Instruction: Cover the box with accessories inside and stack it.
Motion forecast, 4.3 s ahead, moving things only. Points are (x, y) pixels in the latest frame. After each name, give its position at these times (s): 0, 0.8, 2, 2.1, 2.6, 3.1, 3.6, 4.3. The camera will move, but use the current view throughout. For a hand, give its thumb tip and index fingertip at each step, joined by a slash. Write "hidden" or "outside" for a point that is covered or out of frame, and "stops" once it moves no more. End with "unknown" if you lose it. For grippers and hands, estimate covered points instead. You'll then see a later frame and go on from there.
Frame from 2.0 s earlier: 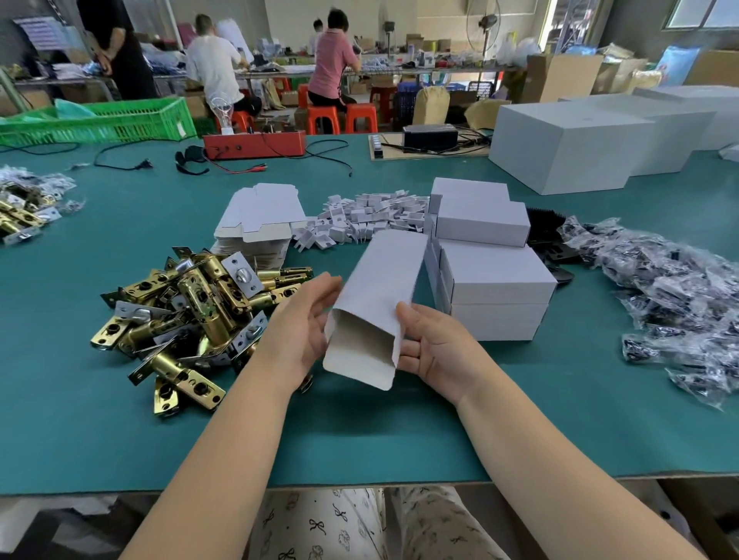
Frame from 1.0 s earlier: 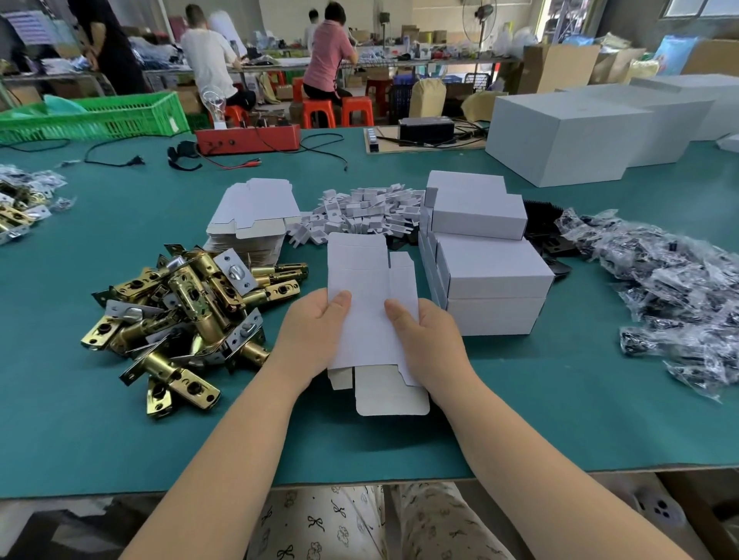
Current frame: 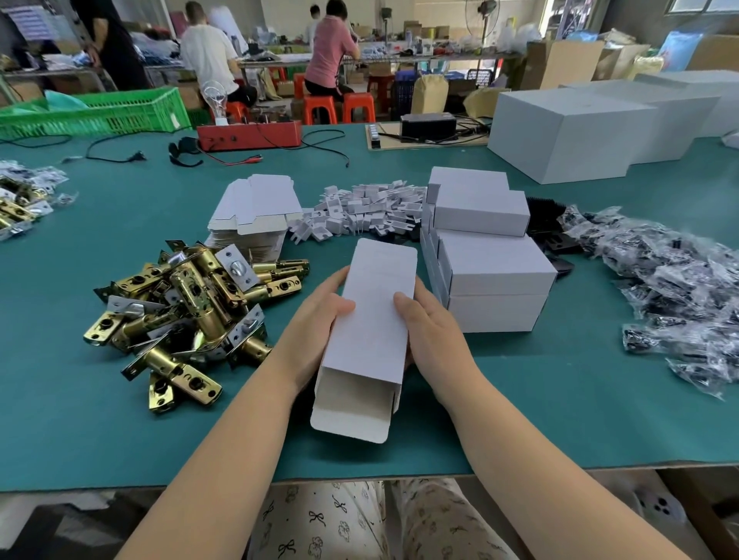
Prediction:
small white cardboard box: (369, 333) (405, 339) (393, 379) (397, 388) (361, 279) (383, 287) (375, 285) (376, 286)
left hand: (356, 304)/(371, 267) (385, 310)/(384, 268) (360, 306)/(381, 295) (364, 317)/(390, 300) (284, 280)/(284, 239) (316, 261)/(320, 264) (309, 260)/(321, 252) (307, 264)/(320, 258)
right hand: (394, 294)/(386, 267) (382, 320)/(371, 313) (389, 301)/(380, 317) (388, 306)/(383, 322) (414, 274)/(391, 270) (405, 294)/(392, 302) (395, 302)/(375, 305) (396, 302)/(377, 305)

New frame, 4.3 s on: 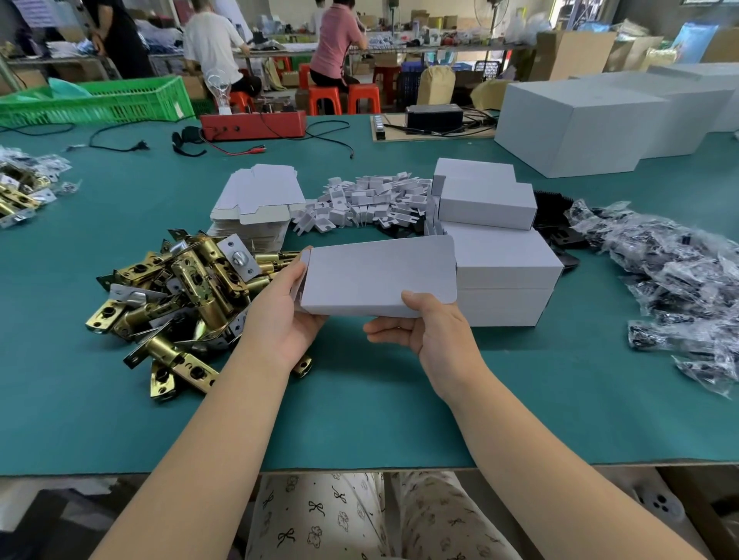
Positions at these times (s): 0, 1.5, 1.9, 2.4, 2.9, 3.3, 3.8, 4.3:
small white cardboard box: (379, 278) (363, 287) (368, 278) (384, 285) (390, 288) (389, 300) (390, 305) (392, 306)
left hand: (310, 255)/(323, 249) (327, 293)/(340, 295) (334, 273)/(346, 283) (334, 246)/(340, 216) (382, 282)/(379, 235) (383, 293)/(383, 229) (339, 241)/(340, 245) (286, 267)/(289, 262)
right hand: (399, 294)/(380, 297) (416, 268)/(425, 239) (387, 285)/(407, 236) (400, 285)/(417, 240) (374, 293)/(385, 225) (392, 306)/(391, 236) (393, 306)/(398, 257) (393, 307)/(398, 257)

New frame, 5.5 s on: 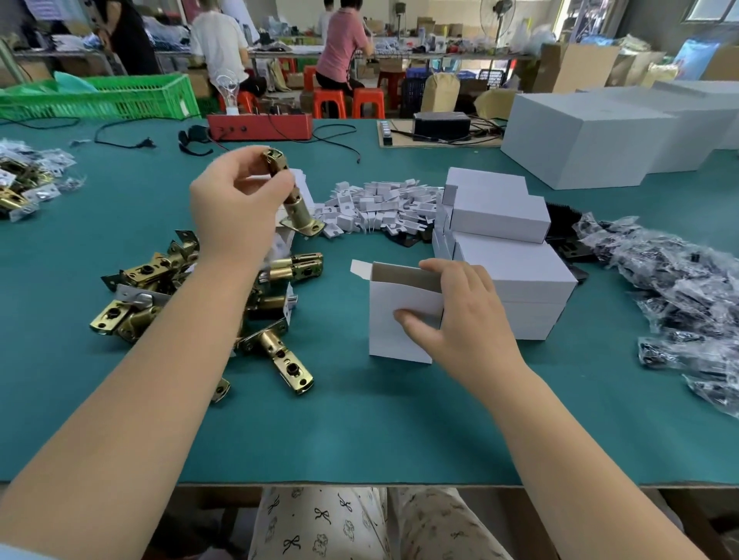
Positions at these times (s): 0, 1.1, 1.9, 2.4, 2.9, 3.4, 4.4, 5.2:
small white cardboard box: (401, 314) (385, 315) (384, 304) (389, 299) (388, 297) (388, 297) (389, 310) (397, 306)
brass door latch: (291, 196) (399, 236) hidden hidden hidden hidden hidden hidden
left hand: (289, 175)/(285, 156) (408, 198)/(397, 180) (346, 219)/(352, 231) (349, 248)/(337, 241) (346, 250)/(336, 232) (338, 246)/(352, 238) (407, 237)/(427, 218) (415, 268)/(413, 254)
right hand: (402, 313)/(423, 267) (395, 304)/(428, 252) (396, 312)/(411, 269) (398, 314)/(416, 262) (397, 314)/(417, 265) (398, 314)/(416, 264) (395, 310)/(427, 261) (588, 241)/(597, 212)

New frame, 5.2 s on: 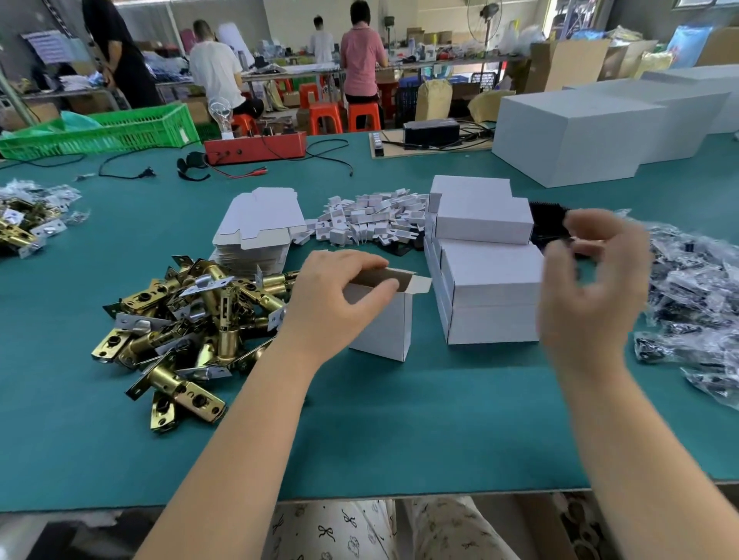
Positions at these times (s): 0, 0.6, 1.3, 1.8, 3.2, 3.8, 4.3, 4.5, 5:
small white cardboard box: (382, 318) (397, 315) (393, 318) (393, 318) (394, 322) (393, 307) (393, 311) (422, 337) (424, 341)
black metal plate: hidden hidden hidden (598, 272) (393, 270) (402, 239) hidden hidden hidden
left hand: (396, 280)/(395, 266) (399, 301)/(381, 263) (390, 309)/(378, 268) (389, 310)/(380, 270) (358, 277)/(381, 267) (381, 270)/(384, 247) (378, 281)/(380, 256) (397, 293)/(401, 287) (400, 297)/(407, 300)
right hand: (563, 242)/(569, 213) (559, 287)/(562, 281) (549, 286)/(553, 289) (625, 267)/(635, 249) (416, 251)/(393, 253) (431, 218)/(406, 209) (479, 230)/(463, 206) (615, 284)/(624, 259) (622, 317)/(666, 284)

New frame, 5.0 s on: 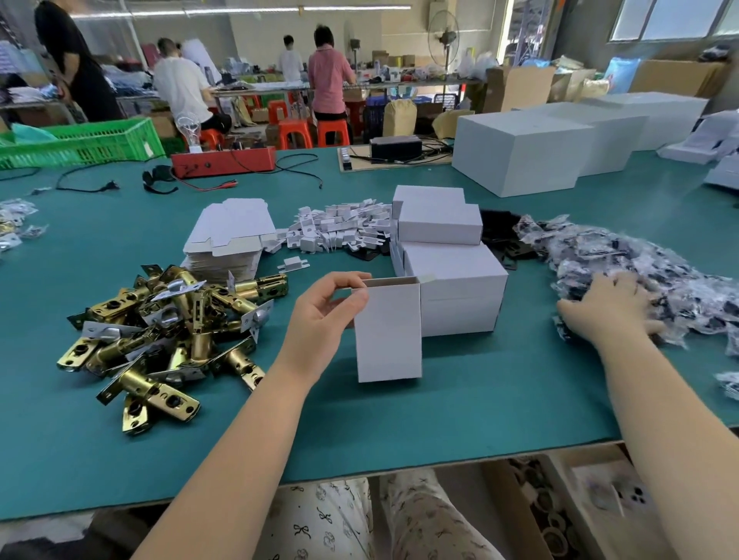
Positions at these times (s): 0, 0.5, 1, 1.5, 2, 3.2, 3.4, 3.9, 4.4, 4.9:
small white cardboard box: (388, 330) (388, 329) (391, 332) (392, 340) (389, 340) (374, 331) stops
clear bag of screws: hidden (531, 279) (510, 250) (397, 289) hidden hidden hidden hidden hidden hidden
left hand: (365, 292)/(371, 292) (364, 293)/(367, 291) (370, 297)/(378, 294) (372, 316)/(381, 311) (371, 327)/(347, 289) (347, 295)/(370, 267) (349, 313)/(378, 287) (362, 292)/(373, 275) (364, 305)/(381, 286) (370, 317)/(377, 286)
right hand: (563, 306)/(598, 277) (526, 269)/(532, 253) (516, 223)/(507, 215) (397, 268)/(391, 265) (361, 301)/(370, 317) (387, 285)/(378, 252) (397, 287)/(378, 287) (385, 290)/(375, 278) (391, 307)/(372, 297) (441, 231)/(444, 222)

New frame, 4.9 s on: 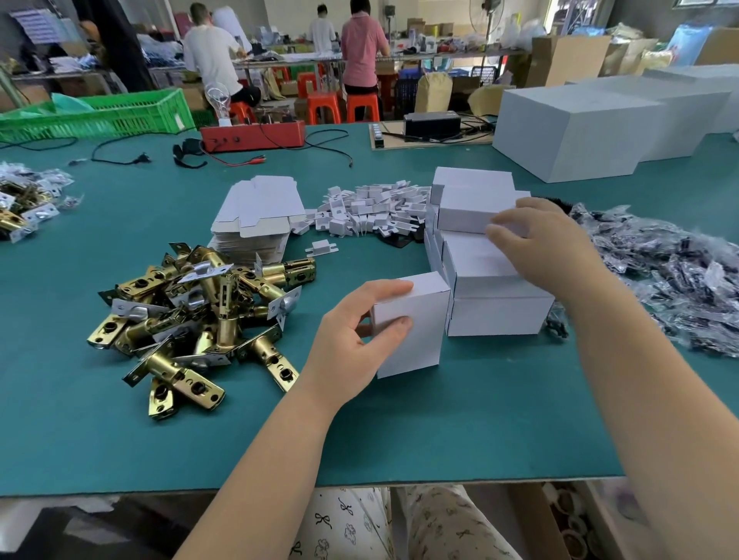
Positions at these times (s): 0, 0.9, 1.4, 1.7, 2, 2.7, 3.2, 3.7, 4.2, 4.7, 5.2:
small white cardboard box: (410, 326) (462, 240) (506, 245) (506, 247) (510, 247) stops
closed white cardboard box: (479, 209) (487, 197) (487, 197) (487, 197) (491, 200) (492, 199) (491, 198) (491, 203) stops
flat white box blank: (259, 204) (259, 204) (259, 204) (259, 204) (259, 204) (259, 204) (259, 204) (259, 204) (254, 202) (251, 201) (390, 276)
left hand: (408, 316)/(418, 283) (438, 220)/(410, 214) (457, 227)/(457, 217) (423, 200)/(457, 199) (444, 208)/(471, 226) (458, 196)/(439, 204) (442, 201)/(478, 217) (429, 164)/(477, 177) (311, 232)/(292, 200) (285, 219)/(296, 209) (410, 324)/(371, 277)
right hand: (489, 221)/(492, 211) (462, 278)/(512, 213) (560, 235)/(542, 219) (572, 190)/(534, 202) (570, 194)/(525, 202) (572, 202)/(524, 208) (585, 187)/(515, 204) (551, 159)/(514, 181) (580, 170)/(570, 140) (350, 288)/(343, 294) (427, 261)/(371, 265)

